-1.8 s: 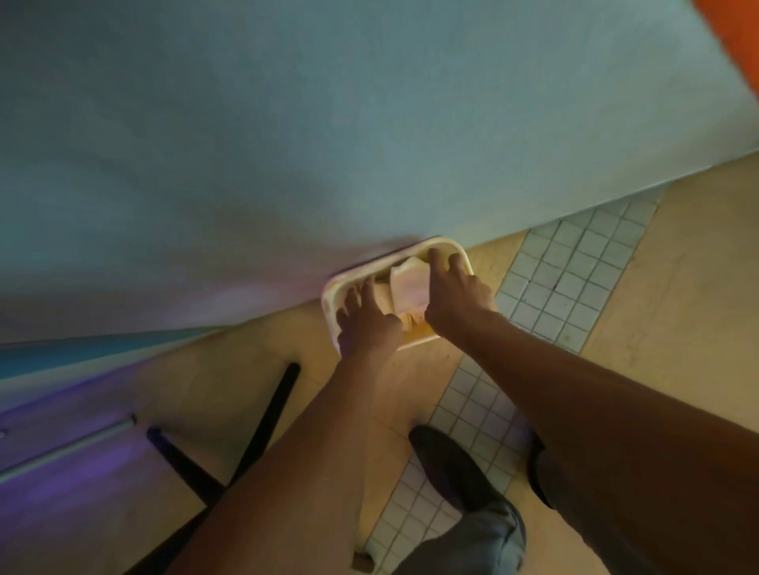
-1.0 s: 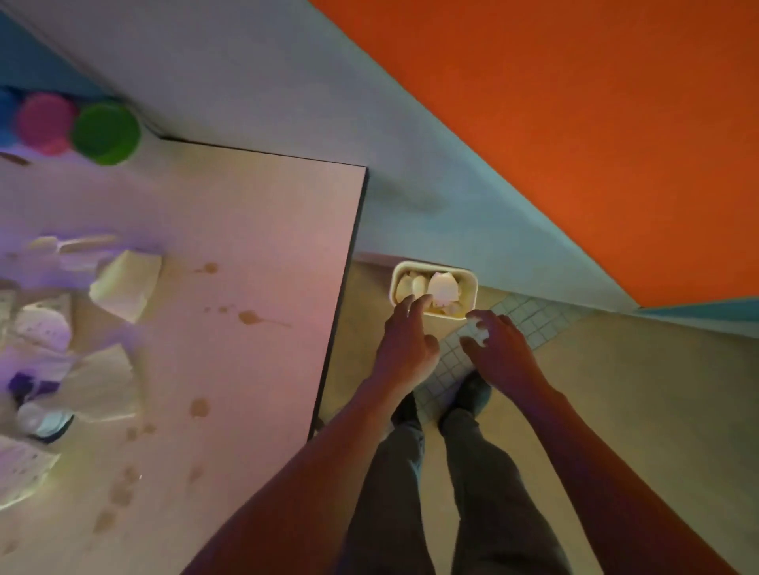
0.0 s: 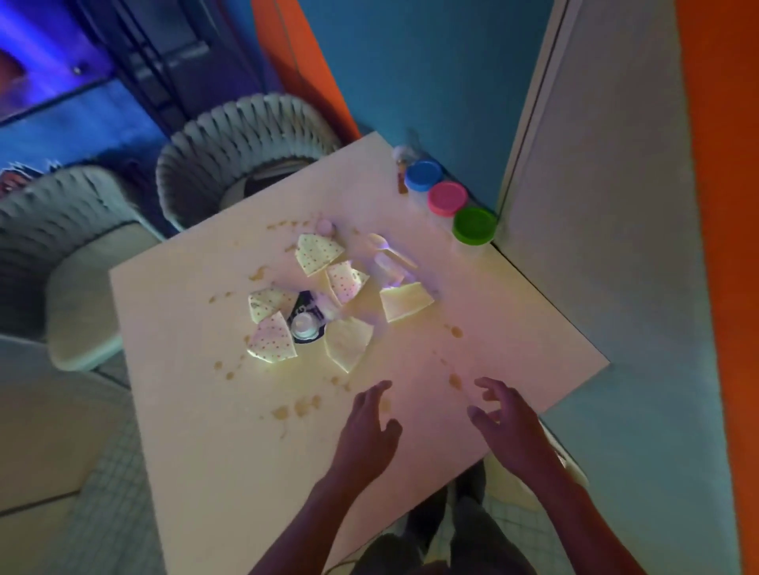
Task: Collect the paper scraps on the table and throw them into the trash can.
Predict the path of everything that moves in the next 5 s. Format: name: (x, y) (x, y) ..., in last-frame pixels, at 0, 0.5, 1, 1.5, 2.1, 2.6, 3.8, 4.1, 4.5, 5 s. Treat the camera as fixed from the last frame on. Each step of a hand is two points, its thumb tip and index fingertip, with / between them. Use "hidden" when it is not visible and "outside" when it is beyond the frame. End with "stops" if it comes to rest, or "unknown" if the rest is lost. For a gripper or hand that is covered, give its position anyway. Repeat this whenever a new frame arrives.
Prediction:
plain white paper scrap: (347, 343) (347, 343) (347, 343) (354, 331) (338, 334) (265, 332) (277, 334) (276, 334) (277, 335) (277, 341)
torn white paper cup piece: (406, 301) (406, 301) (406, 301) (394, 302) (398, 316) (398, 322) (352, 289) stops
dotted paper scrap: (272, 340) (272, 340) (272, 340) (272, 340) (272, 340) (272, 340) (293, 356) (292, 356) (292, 358) (291, 362)
dotted paper scrap: (346, 282) (346, 282) (346, 282) (346, 282) (346, 282) (346, 282) (346, 282) (346, 282) (343, 261) (344, 267)
left hand: (396, 423)/(390, 381) (372, 387)/(354, 355) (352, 339)/(331, 311) (351, 345)/(336, 314) (340, 339)/(332, 330) (268, 333)/(260, 341) (270, 339)/(256, 338) (271, 338)/(257, 337) (271, 341)/(257, 339) (270, 347)/(255, 343)
right hand: (472, 409)/(474, 383) (429, 335)/(427, 312) (410, 307)/(406, 282) (397, 309)/(388, 282) (402, 309)/(392, 294) (401, 313)/(393, 293) (352, 281)/(351, 263) (352, 280)/(352, 259) (358, 287)/(348, 251) (357, 289)/(357, 259)

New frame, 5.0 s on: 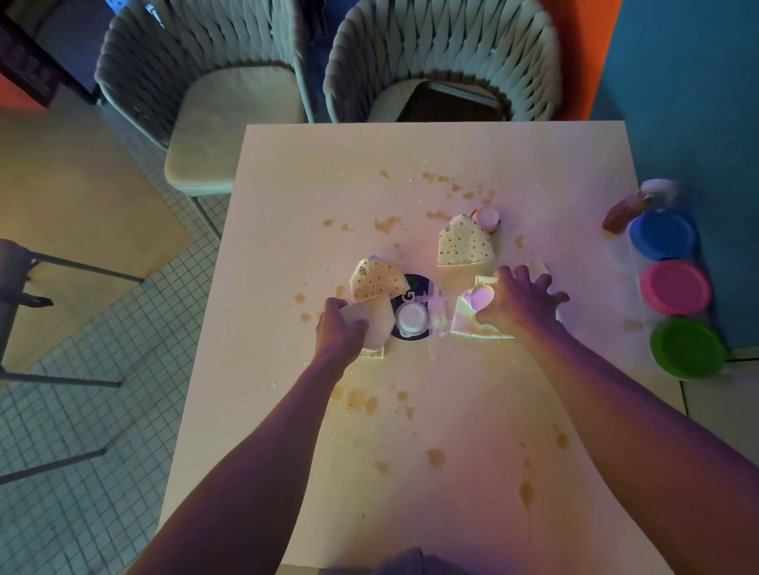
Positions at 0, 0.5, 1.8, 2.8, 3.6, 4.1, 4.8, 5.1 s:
plain white paper scrap: (371, 320) (353, 343) (526, 517) outside outside (520, 527) hidden hidden
torn white paper cup piece: (476, 314) (472, 330) outside outside outside outside outside outside
dotted paper scrap: (372, 350) (356, 371) hidden hidden hidden hidden hidden hidden
dotted paper scrap: (485, 282) (491, 300) hidden hidden hidden hidden hidden hidden
left hand: (361, 321)/(349, 307) (353, 343)/(338, 322) (528, 515)/(528, 476) outside (509, 571)/outside (524, 523)/(538, 529) (518, 540)/(550, 536) outside/(566, 573)
right hand: (485, 318)/(504, 282) (484, 331)/(508, 306) (637, 552)/(673, 532) outside outside (535, 563)/outside (518, 566)/outside outside

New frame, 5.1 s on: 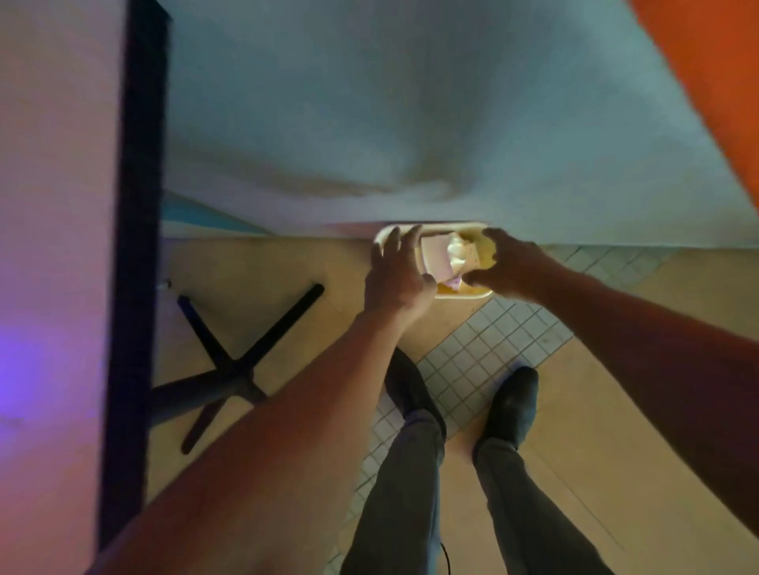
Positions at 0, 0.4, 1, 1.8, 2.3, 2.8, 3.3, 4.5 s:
left hand: (423, 277)/(416, 224) (453, 278)/(413, 182) outside outside outside outside outside outside
right hand: (464, 282)/(482, 232) (511, 306)/(526, 227) unknown

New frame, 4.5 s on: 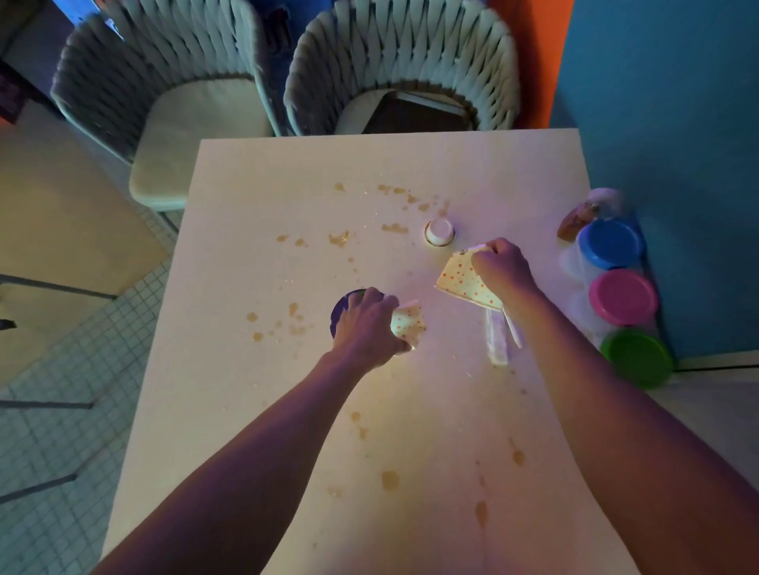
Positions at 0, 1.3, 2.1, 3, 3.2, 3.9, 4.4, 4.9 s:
dotted torn paper cup with base: (407, 322) (411, 317) (396, 316) (415, 332) (420, 337) (449, 346) (488, 346) (473, 355)
large dotted paper scrap: (467, 281) (452, 296) (463, 326) (469, 401) (473, 416) (485, 417) (521, 400) (519, 389)
small red-rimmed creamer cup: (439, 231) (442, 254) (443, 282) (449, 348) (456, 362) (487, 362) hidden hidden
left hand: (407, 347)/(395, 307) (402, 340)/(389, 298) (405, 342)/(372, 304) (424, 360)/(415, 333) (431, 367)/(426, 341) (464, 380)/(461, 356) (475, 362)/(506, 323) (462, 359)/(517, 336)
right hand: (479, 258)/(475, 253) (433, 263)/(453, 243) (447, 295)/(458, 267) (444, 361)/(469, 347) (449, 378)/(467, 357) (480, 363)/(478, 363) (530, 349)/(524, 350) (511, 329)/(530, 329)

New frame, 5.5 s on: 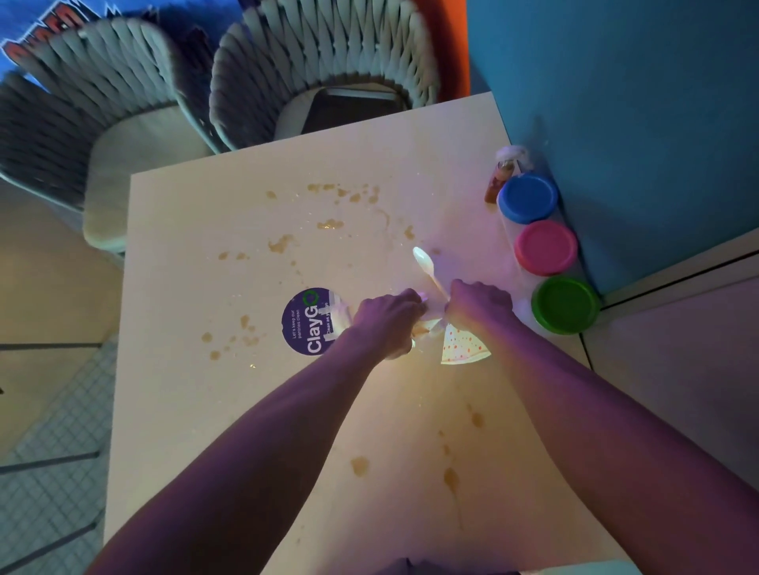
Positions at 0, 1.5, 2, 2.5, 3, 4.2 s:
dotted torn paper cup with base: (417, 331) (481, 520) outside outside (503, 550) (517, 503)
large dotted paper scrap: (463, 346) outside outside outside outside (496, 520)
white plastic spoon: (431, 270) (532, 532) outside outside outside (533, 540)
left hand: (404, 329)/(428, 300) (470, 532)/(488, 508) outside outside (497, 558)/(499, 539) (507, 508)/(515, 492)
right hand: (456, 303)/(460, 292) (501, 569)/(499, 555) outside outside outside (519, 521)/(513, 523)

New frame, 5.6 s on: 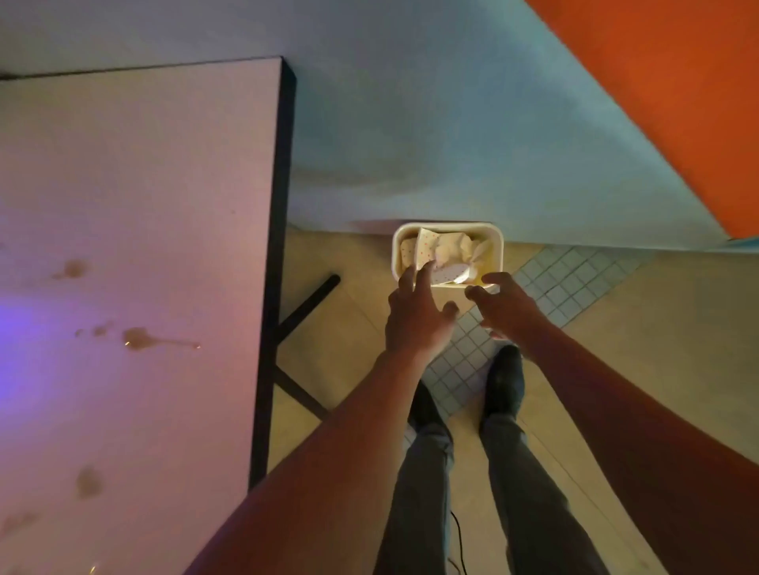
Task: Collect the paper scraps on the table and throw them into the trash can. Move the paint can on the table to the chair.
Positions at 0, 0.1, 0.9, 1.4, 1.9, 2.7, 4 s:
left hand: (452, 302)/(431, 260) (453, 311)/(428, 266) (246, 484)/(189, 387) outside outside outside outside
right hand: (464, 285)/(478, 278) (464, 290)/(479, 282) (308, 420)/(333, 344) outside outside outside outside

